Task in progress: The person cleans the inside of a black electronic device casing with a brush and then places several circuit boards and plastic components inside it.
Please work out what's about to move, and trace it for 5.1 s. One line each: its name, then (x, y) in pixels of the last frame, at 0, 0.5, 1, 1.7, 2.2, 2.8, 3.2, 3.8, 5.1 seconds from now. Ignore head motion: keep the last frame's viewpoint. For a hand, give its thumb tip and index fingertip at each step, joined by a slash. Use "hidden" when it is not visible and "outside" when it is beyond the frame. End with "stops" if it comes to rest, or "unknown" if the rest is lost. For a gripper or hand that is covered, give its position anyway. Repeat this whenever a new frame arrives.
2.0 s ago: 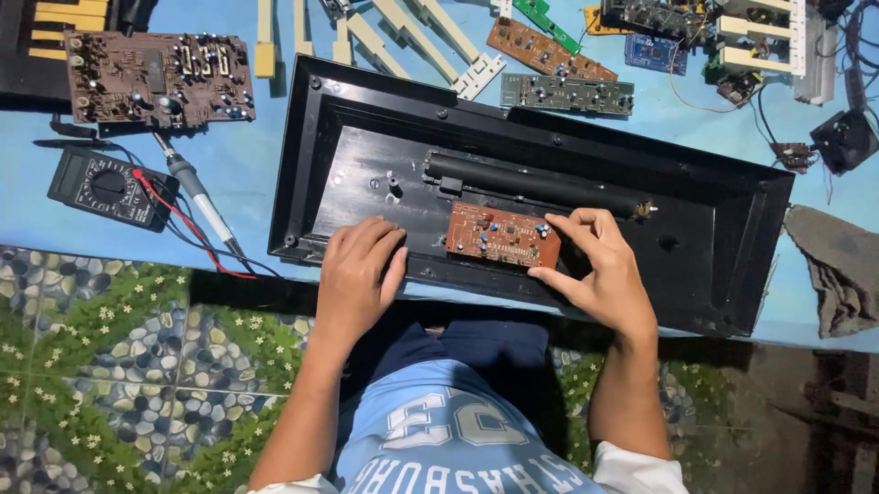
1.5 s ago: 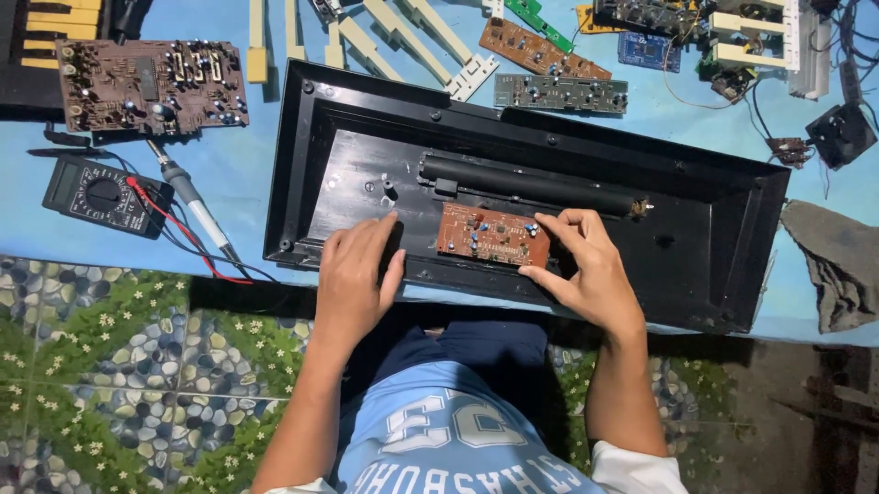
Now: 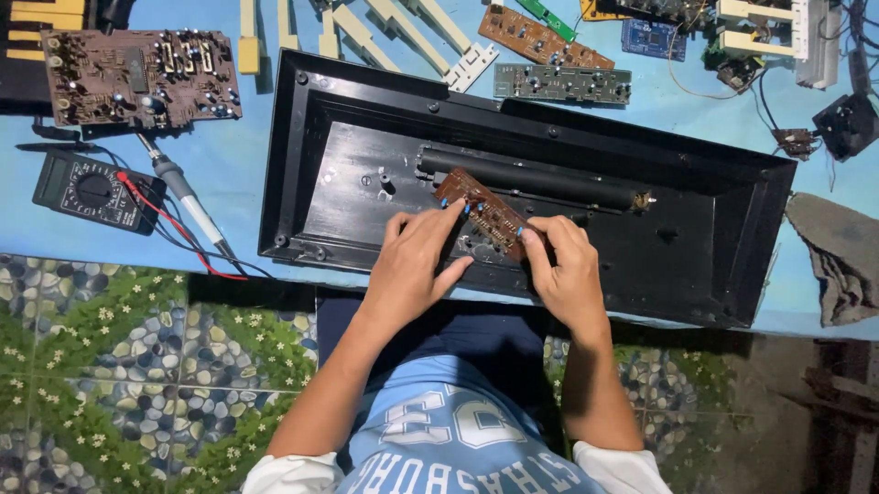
small reddish-brown circuit board: (483, 214) (563, 203) (514, 249) (478, 246) (476, 250) (485, 256) (486, 260) (479, 259) (475, 262)
left hand: (467, 257)/(464, 198) (450, 235)/(460, 206) (446, 225)/(459, 249) (431, 216)/(420, 242) (428, 227)/(413, 244) (434, 251)/(422, 234) (424, 238)/(432, 228) (426, 243)/(436, 226) (432, 255)/(431, 228)
right hand: (524, 230)/(525, 229) (557, 242)/(545, 227) (529, 261)/(533, 240) (507, 282)/(519, 233) (526, 257)/(526, 233) (537, 255)/(532, 240) (542, 255)/(535, 242) (533, 255)/(525, 241) (526, 256)/(517, 241)

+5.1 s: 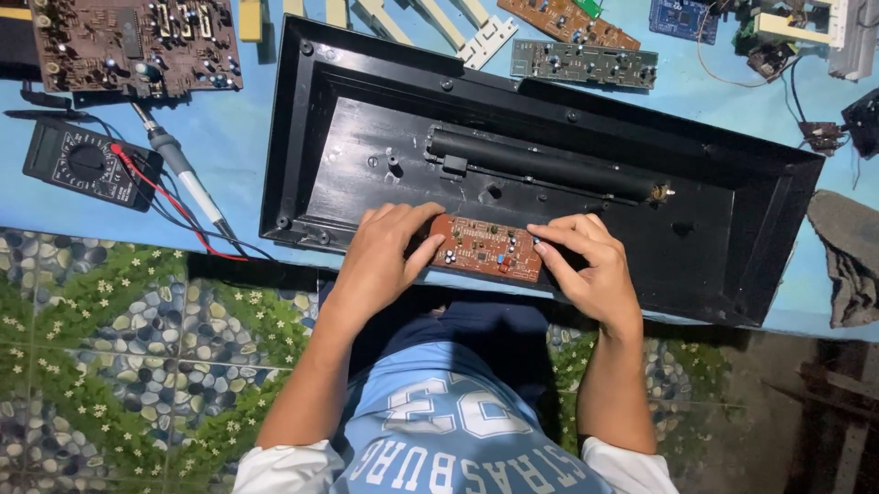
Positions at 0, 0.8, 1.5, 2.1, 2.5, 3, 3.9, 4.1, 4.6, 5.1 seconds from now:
left hand: (440, 240)/(439, 211) (442, 246)/(444, 212) (447, 245)/(450, 223) (434, 242)/(436, 234) (433, 240)/(441, 226) stops

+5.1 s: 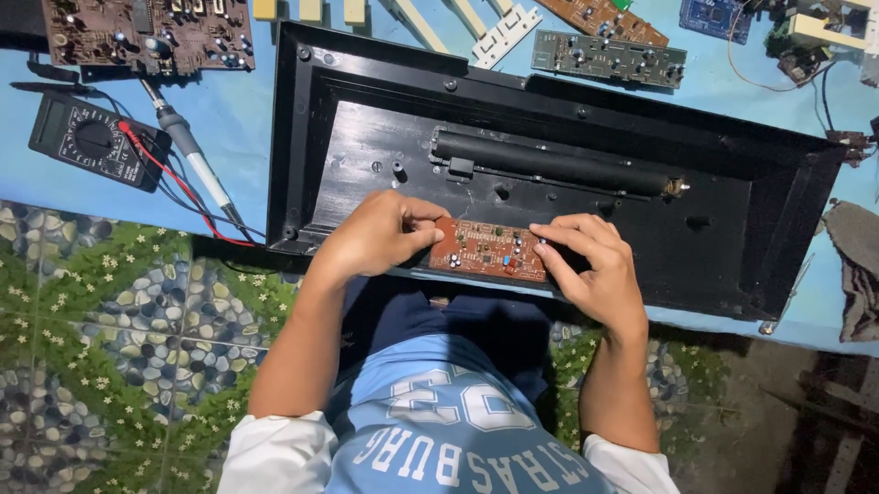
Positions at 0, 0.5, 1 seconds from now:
right hand: (537, 245)/(533, 229) (476, 221)/(467, 205) (467, 232)/(455, 216)

